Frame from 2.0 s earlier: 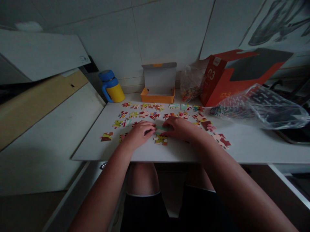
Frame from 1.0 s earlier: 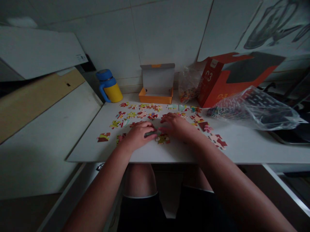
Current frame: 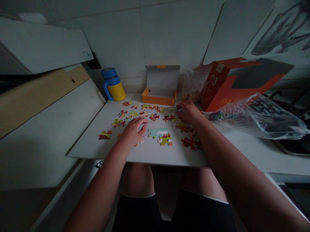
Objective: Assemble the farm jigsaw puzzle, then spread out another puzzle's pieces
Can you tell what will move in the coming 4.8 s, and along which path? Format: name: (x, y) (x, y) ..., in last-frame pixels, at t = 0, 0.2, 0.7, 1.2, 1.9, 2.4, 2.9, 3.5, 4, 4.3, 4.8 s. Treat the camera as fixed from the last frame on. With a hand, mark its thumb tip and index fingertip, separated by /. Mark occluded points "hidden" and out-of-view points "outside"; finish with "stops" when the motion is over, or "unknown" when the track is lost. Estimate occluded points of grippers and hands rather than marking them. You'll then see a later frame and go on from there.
mint-green sky puzzle piece with small trees: (176, 108) (177, 107) (179, 110) (170, 116) (148, 126) (151, 129) (150, 128) stops
joined puzzle section with sky and red tractor: (164, 137) (164, 137) (164, 137) (164, 137) (164, 138) (169, 138) stops
left hand: (145, 126)/(149, 124) (140, 125)/(145, 124) (141, 126)/(145, 127) (145, 124)/(147, 120) (146, 124)/(146, 122) (150, 127)/(150, 125) (152, 129)/(153, 126) (154, 133)/(156, 132) (151, 130)/(152, 128) (129, 121)/(127, 117) (127, 123)/(123, 118)
right hand: (178, 112)/(176, 108) (179, 112)/(176, 107) (173, 114)/(176, 110) (170, 118)/(171, 116) (157, 137)/(158, 129) (163, 134)/(163, 128) stops

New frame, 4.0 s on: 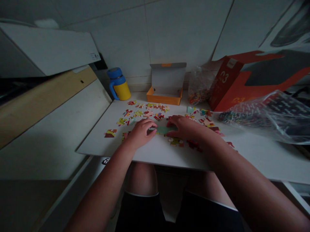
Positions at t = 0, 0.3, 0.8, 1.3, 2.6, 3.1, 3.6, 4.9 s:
mint-green puzzle piece with red roof edge: hidden hidden (132, 122) (132, 121) (137, 114) (133, 116) (130, 120) hidden
mint-green puzzle piece with yellow and red tabs: (190, 110) (190, 110) (190, 110) (190, 110) (190, 110) (190, 110) (192, 111) (152, 123)
left hand: (155, 129)/(157, 128) (133, 120)/(132, 116) (132, 122)/(128, 117) (134, 123)/(131, 120) (135, 116)/(130, 113) (131, 117)/(130, 113) (133, 120)/(132, 117) (149, 124)/(148, 120)
right hand: (169, 134)/(168, 128) (169, 134)/(169, 129) (169, 134)/(169, 128) (169, 134)/(169, 128) (169, 135)/(169, 129) (195, 112)/(193, 110) (191, 113)/(193, 108) (164, 136)/(163, 129)

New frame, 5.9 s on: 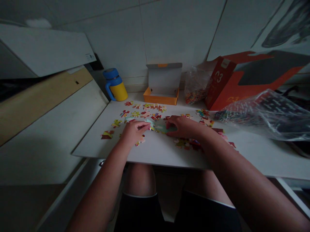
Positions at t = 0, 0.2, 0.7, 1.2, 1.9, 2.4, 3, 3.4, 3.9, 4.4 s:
left hand: (149, 126)/(150, 125) (150, 126)/(152, 124) (152, 131)/(156, 127) (152, 130)/(156, 124) (142, 123)/(146, 120) (130, 123)/(131, 117) (142, 128)/(139, 122) (138, 124)/(136, 124) (137, 123)/(130, 124) (134, 118)/(130, 122)

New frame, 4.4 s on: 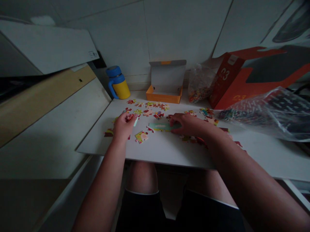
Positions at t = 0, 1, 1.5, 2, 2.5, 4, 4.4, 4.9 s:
mint-green puzzle piece with red roof edge: (133, 118) (133, 118) (133, 118) (133, 118) (133, 118) (133, 118) (135, 118) (133, 126)
red barn roof puzzle piece: (136, 121) (143, 125) (142, 122) (143, 125) (143, 126) stops
yellow and pink puzzle piece: (141, 137) (141, 137) (141, 137) (141, 137) (141, 137) (144, 144) stops
left hand: (136, 116)/(132, 120) (141, 121)/(139, 118) (141, 122)/(137, 118) (142, 126)/(140, 121) (146, 126)/(147, 124) (144, 142)/(147, 141) (136, 121)/(136, 116) (132, 128)/(134, 125)

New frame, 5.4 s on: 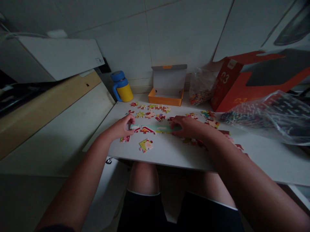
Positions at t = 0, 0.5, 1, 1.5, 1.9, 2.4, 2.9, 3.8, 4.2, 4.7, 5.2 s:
mint-green sky puzzle piece with small trees: (164, 130) (164, 130) (164, 130) (164, 130) (164, 130) (164, 130) (164, 130) (162, 126) (163, 124) (169, 118) (167, 117)
mint-green puzzle piece with yellow and red tabs: (154, 130) (154, 130) (154, 130) (154, 130) (154, 130) (154, 130) (154, 130) (153, 126) (155, 124) (161, 118) (158, 117)
joined puzzle section with sky and red tractor: (187, 140) (187, 140) (187, 140) (187, 140) (187, 140) (187, 140) (187, 140) (182, 132) (181, 130) (187, 123) (186, 123)
dark red patterned puzzle piece: (172, 120) (172, 120) (172, 120) (173, 119) (173, 119) (186, 119) (188, 116) hidden hidden hidden hidden
left hand: (134, 131)/(134, 124) (138, 129)/(141, 129) (149, 124)/(154, 122) (152, 122)/(156, 119) (139, 123)/(144, 119) (135, 125)/(139, 119) (134, 126)/(139, 121) (150, 127)/(154, 127) (150, 124)/(155, 124) (154, 119)/(160, 120) (146, 130)/(144, 131)
right hand: (175, 133)/(173, 129) (175, 133)/(173, 129) (175, 133)/(173, 130) (173, 131)/(171, 128) (171, 125)/(167, 123) (185, 118)/(185, 120) (189, 114)/(185, 114) (187, 120)/(184, 114) (188, 112)/(185, 108) (205, 109)/(201, 107) (196, 110)/(194, 109)

